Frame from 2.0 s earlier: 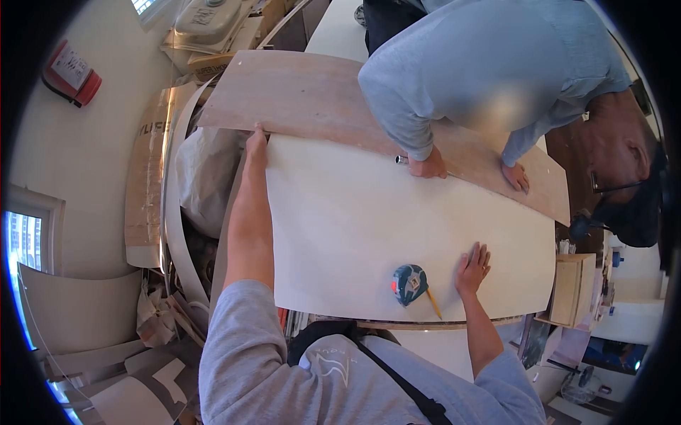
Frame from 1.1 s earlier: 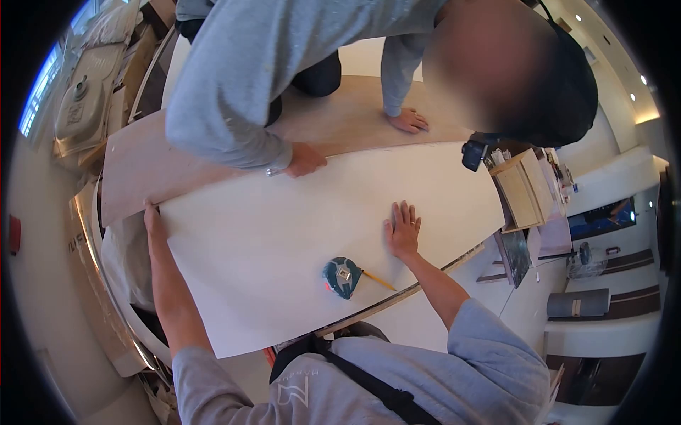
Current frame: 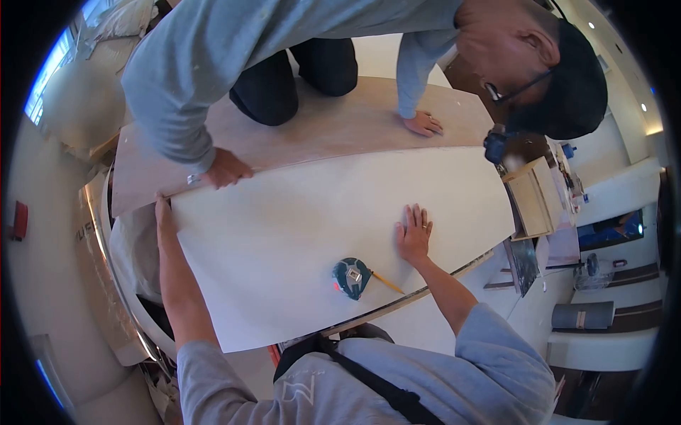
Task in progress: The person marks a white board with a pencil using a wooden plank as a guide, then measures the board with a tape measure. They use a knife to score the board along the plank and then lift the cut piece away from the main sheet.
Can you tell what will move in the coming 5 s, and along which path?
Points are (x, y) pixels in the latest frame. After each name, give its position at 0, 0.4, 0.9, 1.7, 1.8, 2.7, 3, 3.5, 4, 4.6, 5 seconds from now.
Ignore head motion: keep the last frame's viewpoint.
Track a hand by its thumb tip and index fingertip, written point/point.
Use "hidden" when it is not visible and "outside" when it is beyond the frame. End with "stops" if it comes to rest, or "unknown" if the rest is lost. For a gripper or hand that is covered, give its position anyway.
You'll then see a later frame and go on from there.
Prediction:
silver utility knife: (219, 174) (219, 174) (219, 174) (219, 174) (219, 174) (219, 174) (219, 174) (219, 174) (232, 204) (227, 177) (204, 180)

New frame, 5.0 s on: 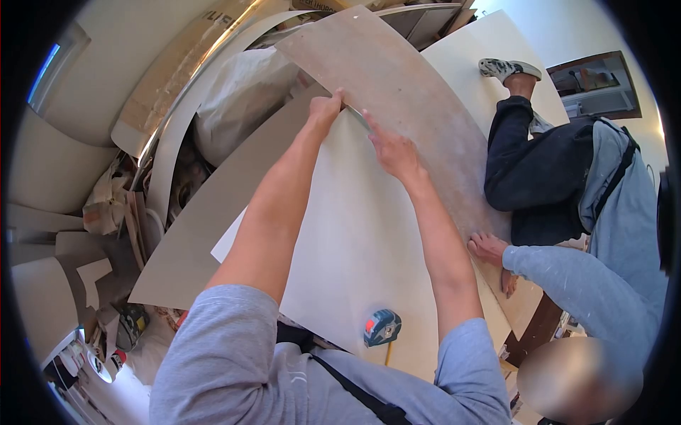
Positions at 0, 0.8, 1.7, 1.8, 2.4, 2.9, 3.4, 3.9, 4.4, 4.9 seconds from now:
silver utility knife: (364, 123) (372, 122) (378, 126) (380, 127) (432, 170) (469, 227) (423, 150) (460, 204) (541, 161) (429, 138)
right hand: (373, 139)/(366, 112) (374, 136)/(360, 112) (373, 136)/(359, 113) (374, 136)/(359, 113) (405, 169)/(392, 147) (455, 234)/(446, 214) (398, 160)/(394, 130) (444, 209)/(451, 207) (532, 140)/(529, 139) (408, 120)/(415, 100)

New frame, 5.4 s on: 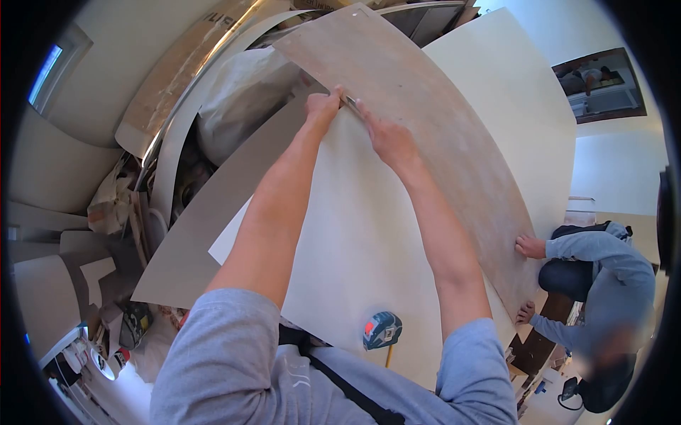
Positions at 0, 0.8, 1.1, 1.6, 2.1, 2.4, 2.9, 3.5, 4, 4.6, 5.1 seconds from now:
silver utility knife: (358, 110) (354, 112) (357, 110) (356, 113) (387, 143) (424, 181) (360, 113) (356, 112) (381, 136) (438, 198) (357, 110)
right hand: (373, 127)/(361, 106) (368, 127)/(354, 106) (374, 127)/(357, 106) (371, 128)/(354, 106) (404, 163)/(386, 139) (431, 194)/(421, 169) (375, 132)/(362, 107) (373, 131)/(355, 107) (398, 156)/(380, 132) (443, 212)/(432, 188) (371, 128)/(357, 104)

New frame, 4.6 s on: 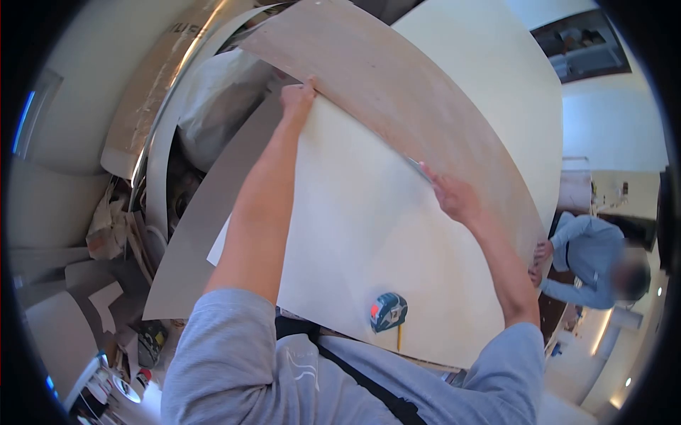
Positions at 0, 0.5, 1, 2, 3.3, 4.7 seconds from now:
silver utility knife: (426, 173) (331, 97) (329, 96) (405, 154) (419, 168) (436, 184)
left hand: (313, 78)/(312, 94) (313, 77)/(310, 93) (314, 77)/(312, 94) (309, 77)/(308, 93) (392, 141)/(383, 128) (397, 148)/(382, 125)
right hand: (433, 187)/(418, 164) (348, 112)/(330, 91) (354, 115)/(330, 94) (421, 171)/(403, 152) (438, 183)/(419, 166) (451, 198)/(437, 180)

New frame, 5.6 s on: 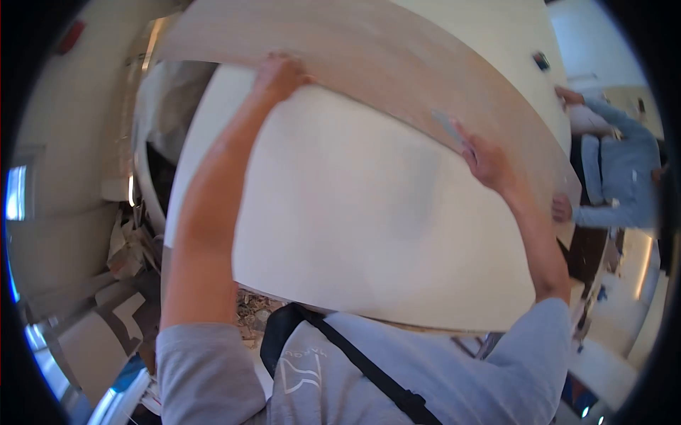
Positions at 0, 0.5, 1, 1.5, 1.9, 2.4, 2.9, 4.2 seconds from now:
silver utility knife: (453, 133) (288, 77) (230, 59) (229, 60) (230, 59) (263, 67) (264, 68) (231, 61)
left hand: (314, 80)/(298, 72) (210, 73)/(222, 56) (210, 71)/(219, 54) (212, 71)/(219, 54) (211, 70)/(220, 55) (206, 72)/(220, 55) (211, 70)/(221, 56) (219, 71)/(221, 56)
right hand: (462, 149)/(452, 122) (306, 86)/(285, 66) (246, 63)/(229, 56) (245, 62)/(229, 54) (246, 62)/(227, 55) (286, 68)/(262, 61) (281, 76)/(256, 59) (251, 66)/(226, 54)

